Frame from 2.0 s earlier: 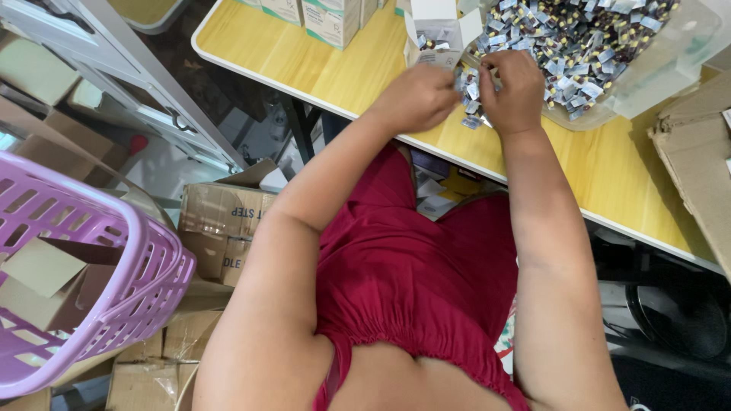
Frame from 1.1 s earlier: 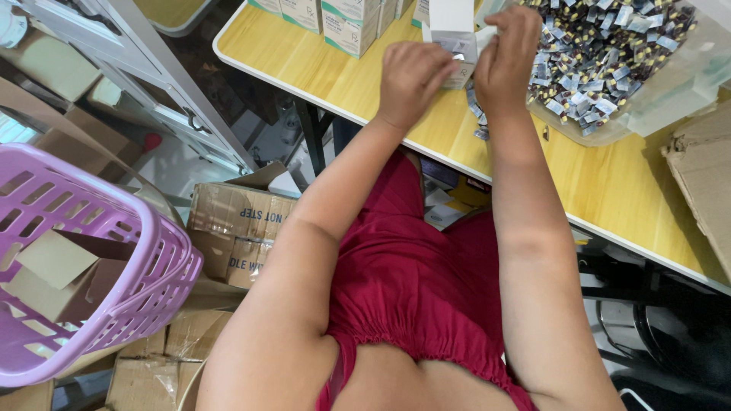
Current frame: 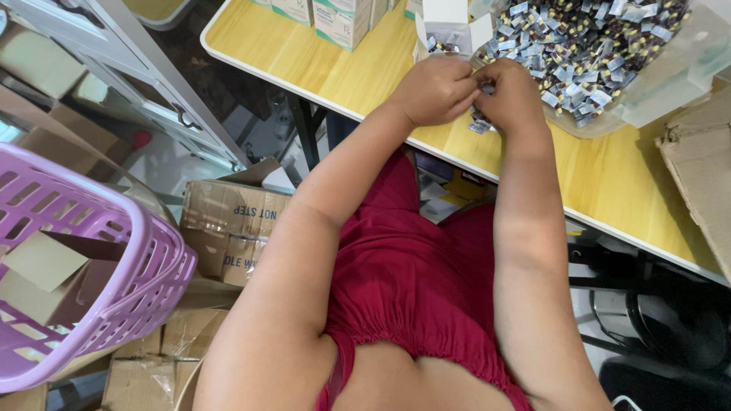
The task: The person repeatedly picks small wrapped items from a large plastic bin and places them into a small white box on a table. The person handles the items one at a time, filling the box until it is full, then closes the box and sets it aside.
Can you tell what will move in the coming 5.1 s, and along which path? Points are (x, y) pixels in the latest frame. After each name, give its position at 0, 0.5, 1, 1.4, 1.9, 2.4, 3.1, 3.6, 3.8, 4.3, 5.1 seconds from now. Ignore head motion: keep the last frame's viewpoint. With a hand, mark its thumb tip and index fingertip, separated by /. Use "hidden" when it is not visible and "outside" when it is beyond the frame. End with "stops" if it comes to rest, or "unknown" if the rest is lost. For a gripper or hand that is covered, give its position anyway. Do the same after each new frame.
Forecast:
small labeled brown vial: (482, 85) (490, 68) (516, 39) (456, 37) hidden hidden hidden hidden hidden hidden hidden
small labeled brown vial: hidden hidden hidden hidden hidden hidden (467, 80) (449, 35) hidden hidden hidden
small labeled brown vial: hidden hidden hidden hidden hidden hidden (487, 82) (504, 40) (488, 46) (496, 71) (490, 77)
left hand: (475, 94)/(466, 91) (462, 95)/(468, 95) (447, 42)/(455, 35) (427, 41)/(434, 29) (435, 48)/(442, 43) (458, 95)/(467, 86) (465, 88)/(456, 85) (453, 41)/(439, 47) (459, 57)/(449, 58) (468, 115)/(474, 99) (471, 110)/(471, 104)
right hand: (476, 94)/(477, 79) (492, 71)/(493, 64) (519, 34)/(521, 37) (471, 45)/(466, 36) (463, 74)/(466, 63) (489, 74)/(472, 60) (475, 81)/(476, 77) (514, 39)/(513, 40) (493, 35)/(494, 35) (498, 78)/(495, 68) (488, 80)/(489, 76)

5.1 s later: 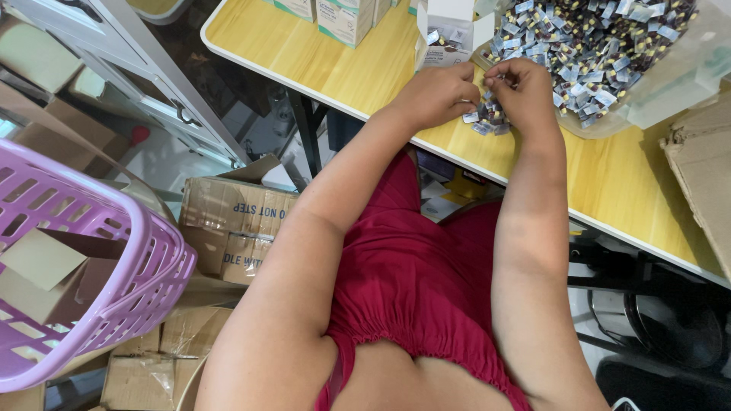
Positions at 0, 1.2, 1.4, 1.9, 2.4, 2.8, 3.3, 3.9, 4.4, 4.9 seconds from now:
small labeled brown vial: (491, 78) (493, 63) (485, 61) (437, 40) hidden hidden hidden hidden hidden hidden
small labeled brown vial: hidden hidden hidden hidden (479, 73) (484, 74) (485, 59) (451, 39) hidden hidden
small labeled brown vial: hidden hidden hidden hidden hidden hidden hidden (482, 98) (479, 88) (481, 84)
left hand: (472, 111)/(472, 105) (452, 39)/(445, 24) (470, 64)/(472, 38) (455, 45)/(454, 38) (474, 81)/(474, 64) (477, 87)/(475, 74) (477, 81)/(489, 55) (456, 45)/(452, 17) (471, 67)/(471, 58) (466, 122)/(464, 117)
right hand: (490, 80)/(490, 77) (493, 62)/(500, 59) (492, 62)/(499, 52) (476, 78)/(478, 66) (479, 87)/(480, 78) (488, 73)/(492, 65) (492, 68)/(495, 58) (475, 109)/(481, 90) (480, 93)/(483, 83) (486, 83)/(486, 77)

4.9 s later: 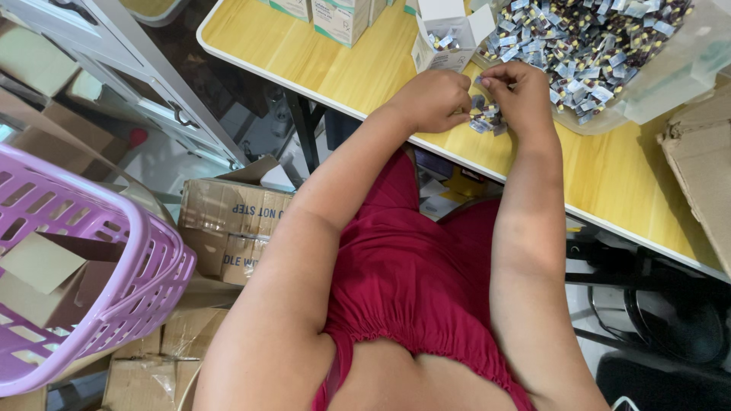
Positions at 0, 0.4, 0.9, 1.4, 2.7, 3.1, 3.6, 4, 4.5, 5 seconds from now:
small labeled brown vial: hidden hidden hidden hidden hidden hidden (479, 112) (489, 99) (487, 83) (454, 21)
left hand: (465, 121)/(463, 115) (443, 36)/(447, 27) (480, 78)/(479, 64) (485, 83)/(480, 61) (474, 83)/(474, 73) (476, 134)/(493, 111) (474, 120)/(481, 112) (477, 115)/(484, 107) (477, 92)/(484, 82) (445, 41)/(461, 15)
right hand: (485, 82)/(486, 76) (487, 76)/(488, 72) (484, 72)/(487, 67) (498, 55)/(499, 44) (469, 97)/(474, 91) (494, 38)/(500, 37) (533, 73)/(535, 72) (492, 100)/(488, 89) (497, 83)/(495, 77) (485, 89)/(484, 84)

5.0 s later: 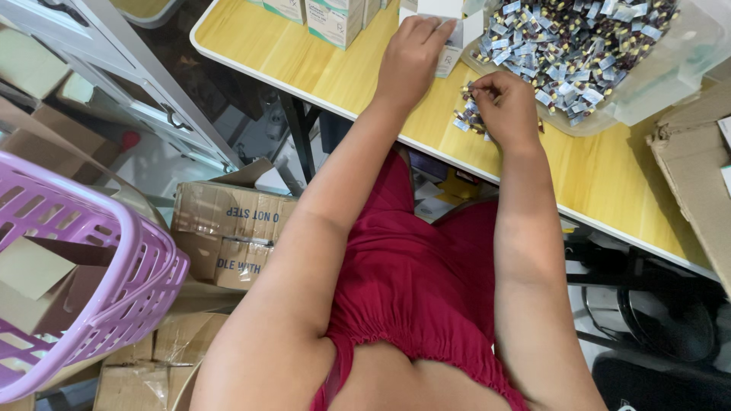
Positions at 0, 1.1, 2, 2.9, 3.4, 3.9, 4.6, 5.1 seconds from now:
small labeled brown vial: hidden hidden (455, 90) (455, 90) (467, 88) (465, 44) hidden hidden
small labeled brown vial: hidden hidden (477, 93) (497, 42) hidden hidden hidden hidden
small labeled brown vial: hidden hidden hidden hidden (487, 89) (480, 88) (479, 83) (447, 36)
left hand: (436, 45)/(452, 20) (404, 91)/(404, 91) (428, 82)/(426, 75) (448, 51)/(445, 45) (458, 93)/(457, 94) (455, 59)/(464, 53) (479, 89)/(474, 76) (457, 44)/(453, 18)
right hand: (477, 92)/(476, 87) (492, 46)/(495, 33) (479, 101)/(486, 96) (489, 37)/(490, 22) (479, 94)/(486, 84) (476, 96)/(479, 82) (485, 78)/(496, 63) (489, 72)/(498, 63)

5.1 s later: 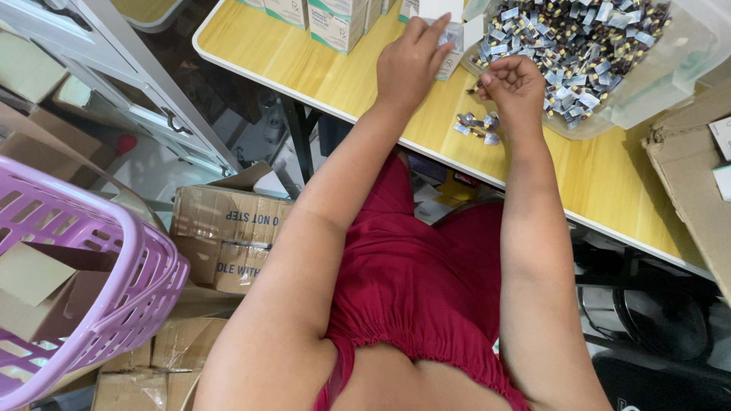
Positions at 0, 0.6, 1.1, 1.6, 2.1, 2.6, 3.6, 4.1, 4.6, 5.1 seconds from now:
small open white box: (448, 34) (448, 34) (448, 34) (448, 34) (448, 36) (430, 39) stops
small labeled brown vial: (472, 90) (472, 90) (475, 83) (450, 33) hidden hidden hidden hidden hidden hidden
small labeled brown vial: hidden hidden hidden hidden hidden hidden hidden (476, 91) (469, 83) (476, 75)
left hand: (455, 47)/(451, 21) (472, 69)/(464, 58) (471, 86)/(469, 75) (447, 45)/(444, 26) (458, 62)/(448, 58) (460, 75)/(454, 69) (459, 125)/(459, 116) (456, 106)/(451, 108) (446, 58)/(454, 47) (462, 78)/(472, 67)
right hand: (485, 75)/(495, 66) (486, 75)/(493, 71) (473, 90)/(475, 84) (505, 75)/(507, 72) (486, 98)/(494, 90) (486, 96)/(490, 93) (493, 123)/(504, 87) (471, 99)/(471, 85) (471, 88)/(470, 72) (479, 82)/(493, 60)

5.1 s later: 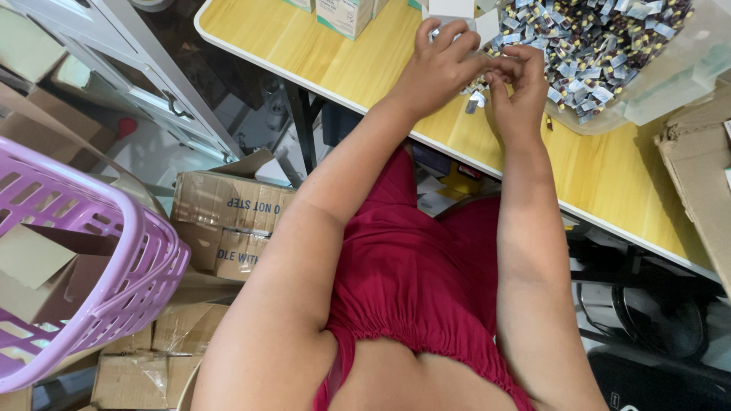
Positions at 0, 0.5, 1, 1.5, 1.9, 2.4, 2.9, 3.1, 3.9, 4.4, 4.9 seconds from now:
small labeled brown vial: (489, 66) (456, 32) hidden hidden hidden hidden hidden hidden hidden hidden hidden
small labeled brown vial: hidden (471, 90) (482, 74) (457, 25) hidden hidden hidden hidden hidden hidden hidden
small labeled brown vial: hidden hidden (460, 103) (457, 99) (480, 71) (460, 27) hidden hidden hidden hidden hidden
small labeled brown vial: hidden hidden hidden hidden hidden (482, 82) (486, 88) (480, 88) (495, 42) (501, 54) (508, 52)
small labeled brown vial: hidden hidden hidden hidden hidden hidden hidden hidden (477, 110) (481, 89) (456, 38)
left hand: (475, 69)/(486, 58) (465, 55)/(466, 43) (478, 75)/(477, 63) (465, 46)/(467, 30) (482, 77)/(480, 64) (470, 50)/(469, 34) (474, 89)/(470, 83) (466, 92)/(469, 88) (475, 122)/(472, 108) (479, 96)/(466, 90) (458, 41)/(455, 36)
right hand: (492, 73)/(507, 51) (466, 95)/(471, 85) (488, 72)/(491, 68) (460, 105)/(469, 94) (484, 76)/(490, 70) (480, 86)/(486, 78) (480, 87)/(487, 89) (476, 99)/(485, 95) (494, 43)/(499, 40) (505, 60)/(498, 52) (501, 52)/(502, 49)

